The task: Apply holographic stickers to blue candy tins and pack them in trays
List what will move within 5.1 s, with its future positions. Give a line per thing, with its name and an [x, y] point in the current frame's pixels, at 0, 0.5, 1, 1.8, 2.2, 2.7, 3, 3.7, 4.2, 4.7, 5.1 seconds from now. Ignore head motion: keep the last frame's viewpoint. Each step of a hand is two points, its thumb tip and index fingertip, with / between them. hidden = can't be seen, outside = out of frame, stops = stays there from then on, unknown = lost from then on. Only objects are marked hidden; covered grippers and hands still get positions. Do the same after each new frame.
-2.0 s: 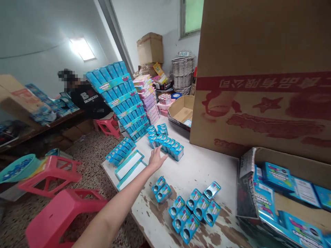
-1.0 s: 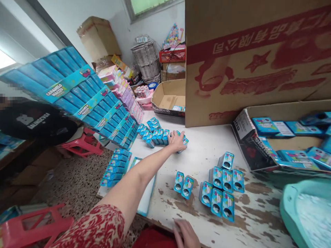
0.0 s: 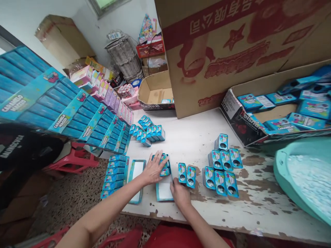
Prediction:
bunch of blue candy tins: [156, 133] [158, 130] [160, 132] [161, 133] [160, 135] [166, 187] [166, 186] [165, 186] [168, 186] [167, 188] [170, 186]
open blue candy tin: [182, 173] [182, 173] [182, 173] [189, 161] stops
left hand: [164, 179]/[167, 157] [165, 130]/[153, 126] [166, 132]/[156, 124] [165, 135]/[159, 124] [162, 137]/[157, 118] [161, 199]/[171, 179] [161, 200]/[174, 180] [170, 199]/[173, 179] [167, 198]/[162, 183] [165, 198]/[158, 180] [170, 184]/[160, 165]
right hand: [173, 184]/[174, 182] [172, 190]/[173, 186] [172, 190]/[173, 184] [177, 177]/[183, 167] [175, 193]/[174, 183] [177, 196]/[173, 183] [177, 195]/[174, 184] [174, 199]/[175, 183] [173, 198]/[177, 181] [178, 200]/[178, 182] [177, 199]/[178, 183]

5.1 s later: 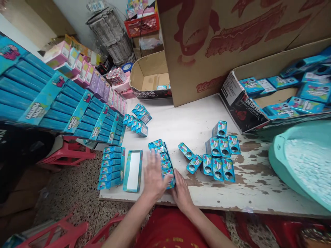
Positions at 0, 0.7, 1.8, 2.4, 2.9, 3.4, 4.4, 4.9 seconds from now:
teal cardboard display tray: [133, 171] [133, 171] [133, 171] [146, 173] [149, 178] stops
bunch of blue candy tins: [159, 151] [165, 152] stops
bunch of blue candy tins: [139, 127] [139, 127] [137, 128] [132, 171] [147, 163] [145, 157] stops
left hand: [167, 173]/[156, 155] [171, 152]/[160, 140] [145, 131]/[135, 118] [130, 178]/[133, 154] [147, 174]/[150, 154] [147, 169]/[151, 150] [149, 122]/[145, 116] [149, 125]/[144, 112]
right hand: [174, 186]/[175, 171] [173, 184]/[175, 168] [151, 214]/[146, 210] [150, 195]/[149, 194] [155, 195]/[153, 193] [155, 195]/[152, 192] unknown

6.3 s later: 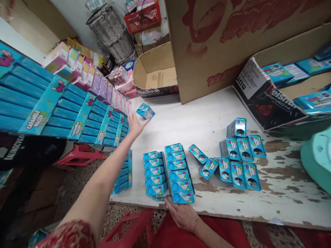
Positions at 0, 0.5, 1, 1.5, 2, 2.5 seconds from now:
blue candy tin: [147, 114] [142, 137] [131, 174] [157, 201] [161, 199] [160, 200]
blue candy tin: [143, 110] [143, 133] [137, 151] stops
left hand: [148, 122]/[133, 111] [145, 139]/[137, 128] [133, 175]/[129, 163] [156, 204]/[163, 193] [161, 204]/[168, 196] [157, 202]/[160, 191]
right hand: [172, 212]/[163, 199] [172, 212]/[164, 199] [172, 213]/[165, 199] [179, 214]/[173, 204] [223, 227]/[218, 216] [248, 209]/[246, 199]

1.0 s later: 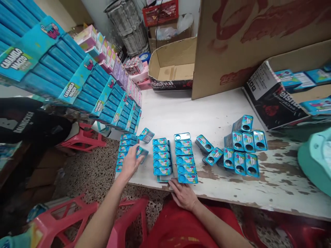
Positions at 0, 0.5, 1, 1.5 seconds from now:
blue candy tin: [141, 154] [165, 181] stops
left hand: [142, 155]/[139, 145] [162, 182]/[169, 173] [166, 182]/[172, 176] [162, 180]/[167, 171]
right hand: [173, 193]/[168, 181] [180, 195]/[175, 186] [220, 206]/[216, 197] [244, 192]/[244, 184]

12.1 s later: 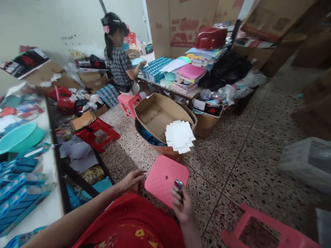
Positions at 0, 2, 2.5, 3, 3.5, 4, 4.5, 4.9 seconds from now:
handful of shiny blue lids: [178, 187] hidden [155, 201] [142, 198] [69, 169] [42, 159] [49, 136] [40, 145]
handful of shiny blue lids: hidden outside outside [151, 209] [84, 171] hidden hidden hidden
right hand: [179, 183]/[174, 183] outside unknown

